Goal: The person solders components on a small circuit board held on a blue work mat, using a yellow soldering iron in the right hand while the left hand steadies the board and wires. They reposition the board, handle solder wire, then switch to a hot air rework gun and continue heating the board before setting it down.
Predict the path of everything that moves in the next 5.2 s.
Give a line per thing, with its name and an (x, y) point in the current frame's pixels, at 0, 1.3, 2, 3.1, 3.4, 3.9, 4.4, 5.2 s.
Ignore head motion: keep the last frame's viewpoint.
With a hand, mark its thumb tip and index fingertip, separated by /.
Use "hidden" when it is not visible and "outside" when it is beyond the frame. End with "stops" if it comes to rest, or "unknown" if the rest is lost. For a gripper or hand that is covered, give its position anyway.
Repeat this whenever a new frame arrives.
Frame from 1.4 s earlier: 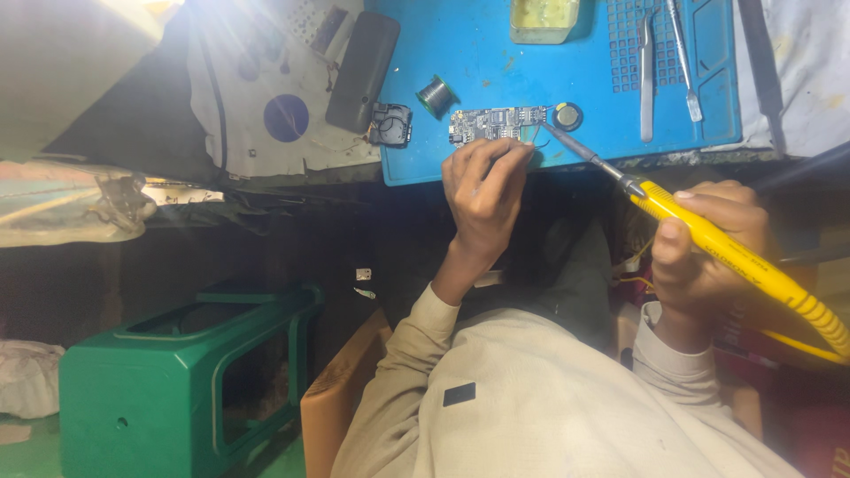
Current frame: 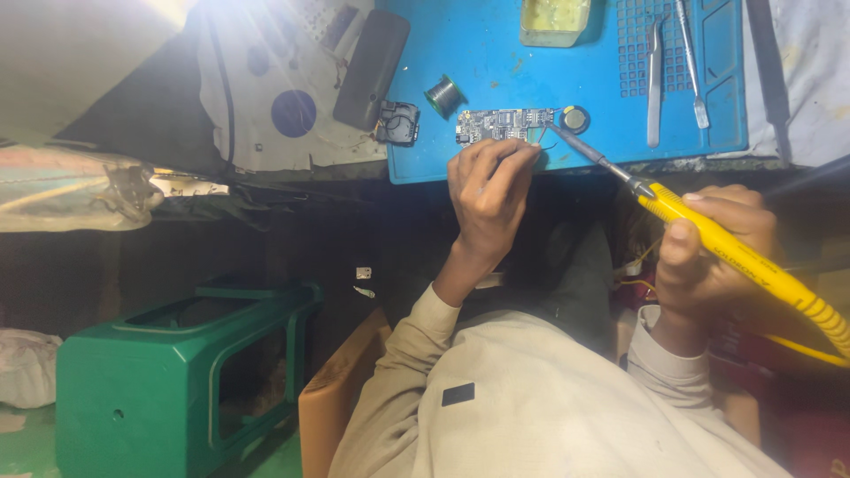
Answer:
yellow soldering iron: (693, 226) (722, 229) (705, 228) (703, 227) (702, 227) (704, 227) (707, 227) (750, 241)
left hand: (529, 161)/(533, 148) (539, 151)/(530, 142) (540, 143)/(527, 140) (542, 146)/(531, 139) (540, 146)/(533, 136) (538, 147)/(532, 136) (536, 148)/(532, 135) (505, 184)/(491, 161)
right hand: (674, 228)/(701, 205) (708, 236)/(742, 207) (683, 233)/(716, 209) (681, 233)/(715, 207) (681, 234)/(713, 208) (680, 232)/(715, 208) (684, 234)/(721, 206) (743, 245)/(774, 213)

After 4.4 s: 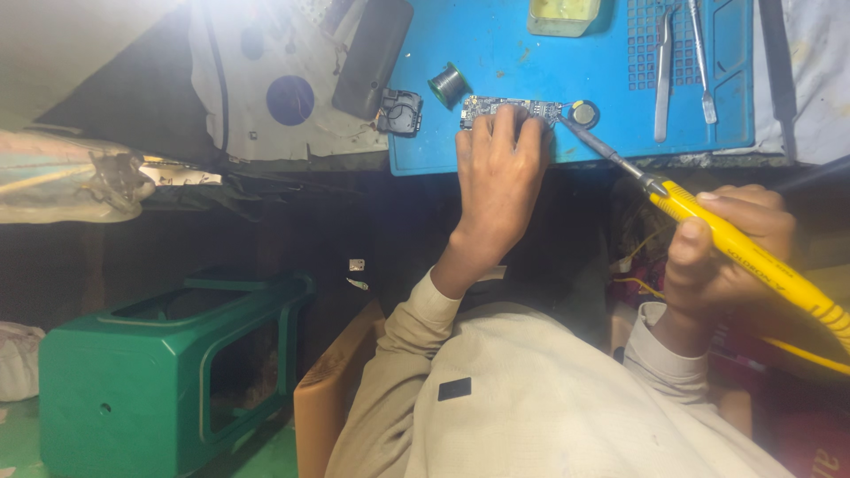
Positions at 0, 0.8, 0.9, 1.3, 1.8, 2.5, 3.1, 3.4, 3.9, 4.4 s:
yellow soldering iron: (707, 223) (749, 238) (767, 242) (803, 252) (791, 241) (785, 240) (787, 241) (786, 247) (785, 242) (789, 235)
small circuit board: (511, 112) (511, 120) (511, 120) (511, 120) (514, 119) (532, 116) (541, 109) (551, 104) (566, 88) (571, 81)
left hand: (537, 141)/(533, 128) (504, 177)/(492, 154) (475, 188)/(466, 169) (509, 176)/(493, 128) (521, 164)/(501, 122) (581, 135)/(518, 96) (561, 127)/(524, 88) (561, 122)/(539, 100) (572, 129)/(575, 70) (578, 133)/(564, 47)
right hand: (684, 230)/(720, 203) (743, 242)/(773, 211) (773, 259)/(802, 226) (815, 294)/(827, 240) (796, 274)/(816, 235) (789, 266)/(816, 235) (790, 267)/(818, 232) (790, 275)/(813, 237) (790, 266)/(822, 233) (797, 257)/(825, 223)

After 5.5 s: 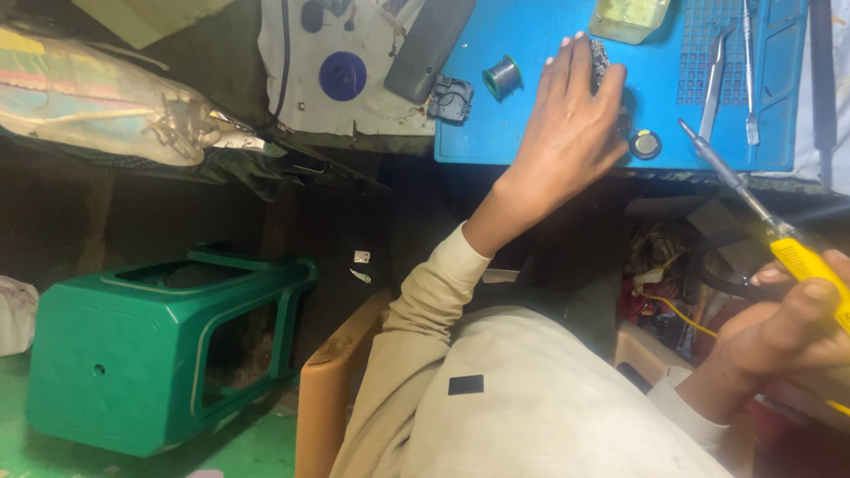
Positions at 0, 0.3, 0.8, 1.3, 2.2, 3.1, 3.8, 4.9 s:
yellow soldering iron: (805, 267) (819, 269) (835, 274) (826, 272) (756, 246) (734, 246) (723, 259) (717, 279)
tiny component with thin red wire: hidden hidden hidden hidden (615, 257) (646, 265) (630, 249) hidden
left hand: (620, 133)/(615, 67) (556, 145)/(544, 92) (386, 56)/(380, 52) (383, 52)/(383, 39) (596, 264)/(600, 258) (631, 280)/(634, 259) (612, 257)/(611, 248) (558, 164)/(552, 151)
right hand: (821, 288)/(825, 261) (833, 299)/(841, 262) outside (842, 298)/(849, 266) (699, 264)/(756, 250) (664, 275)/(733, 257) (657, 275)/(728, 262) (699, 295)/(733, 269)

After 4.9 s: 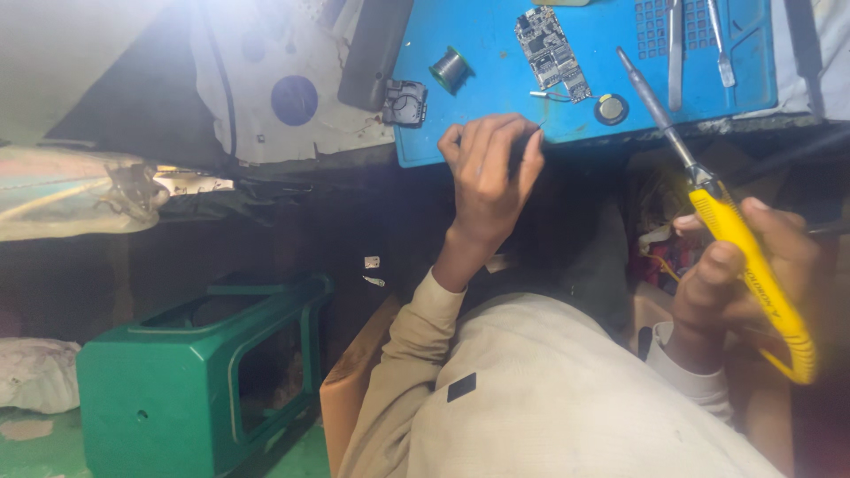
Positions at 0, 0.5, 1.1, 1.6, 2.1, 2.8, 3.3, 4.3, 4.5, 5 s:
yellow soldering iron: (725, 228) (745, 218) (746, 220) (761, 222) (758, 230) (703, 241) (669, 234) (673, 236) (664, 224) (682, 216)
left hand: (538, 140)/(528, 129) (561, 130)/(553, 117) (570, 129)/(545, 119) (565, 128)/(552, 116) (526, 139)/(536, 119) (514, 142)/(528, 117) (534, 129)/(528, 119) stops
right hand: (708, 249)/(742, 215) (735, 244)/(742, 216) (744, 243)/(774, 212) (766, 211)/(716, 216) (759, 246)/(784, 220) (696, 270)/(720, 229) (656, 248)/(684, 212) (657, 245)/(692, 217) (647, 235)/(673, 211) (662, 225)/(691, 196)

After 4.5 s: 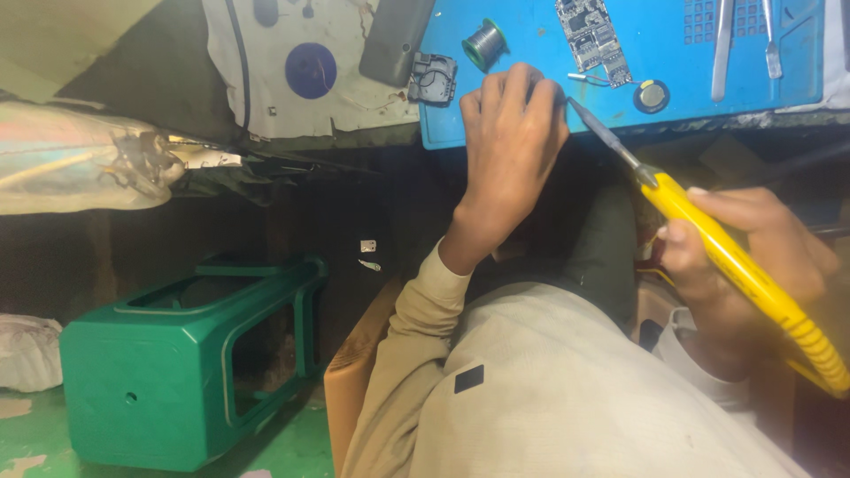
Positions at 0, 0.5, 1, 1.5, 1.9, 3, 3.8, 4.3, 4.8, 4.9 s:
yellow soldering iron: (688, 219) (708, 211) (689, 219) (677, 219) (713, 219) (691, 214) (688, 218) (699, 215) (693, 215) (690, 218)
right hand: (670, 230)/(697, 206) (687, 220)/(719, 192) (674, 228)/(700, 205) (662, 233)/(678, 196) (700, 229)/(715, 204) (679, 225)/(694, 196) (670, 230)/(681, 192) (690, 227)/(704, 198) (677, 228)/(693, 192) (672, 229)/(687, 191)

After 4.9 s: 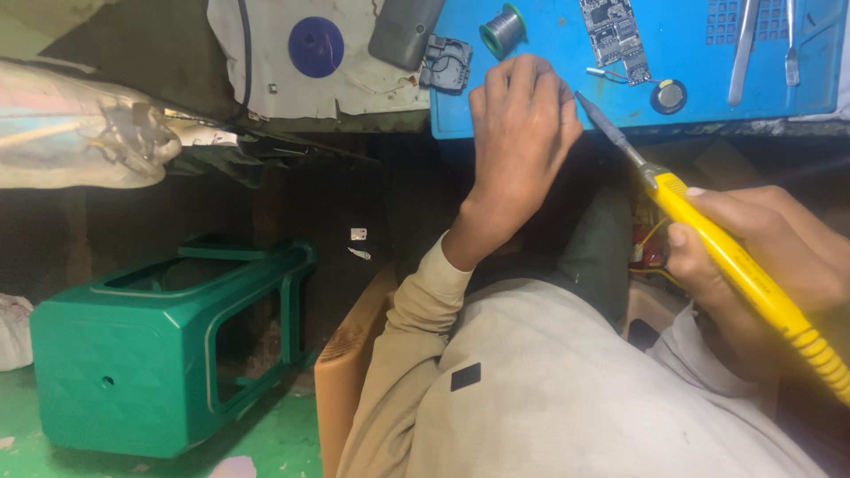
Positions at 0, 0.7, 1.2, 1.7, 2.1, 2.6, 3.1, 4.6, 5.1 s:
yellow soldering iron: (695, 222) (706, 219) (830, 223) (769, 212) (748, 183) (747, 183) (717, 177) (704, 181) (710, 177)
tiny component with thin red wire: hidden hidden hidden (629, 166) (651, 216) (654, 224) (640, 208) (625, 213) (629, 208)
left hand: (569, 107)/(559, 94) (569, 99)/(561, 87) (579, 108)/(572, 96) (613, 176)/(610, 160) (641, 220)/(630, 199) (638, 235)/(634, 214) (627, 225)/(623, 204) (615, 222)/(611, 206) (614, 222)/(611, 214)
right hand: (676, 232)/(694, 195) (679, 233)/(689, 195) (830, 264)/(820, 227) (735, 255)/(779, 224) (665, 226)/(753, 206) (678, 230)/(757, 208) (643, 212)/(711, 204) (636, 213)/(705, 194) (639, 213)/(706, 193)

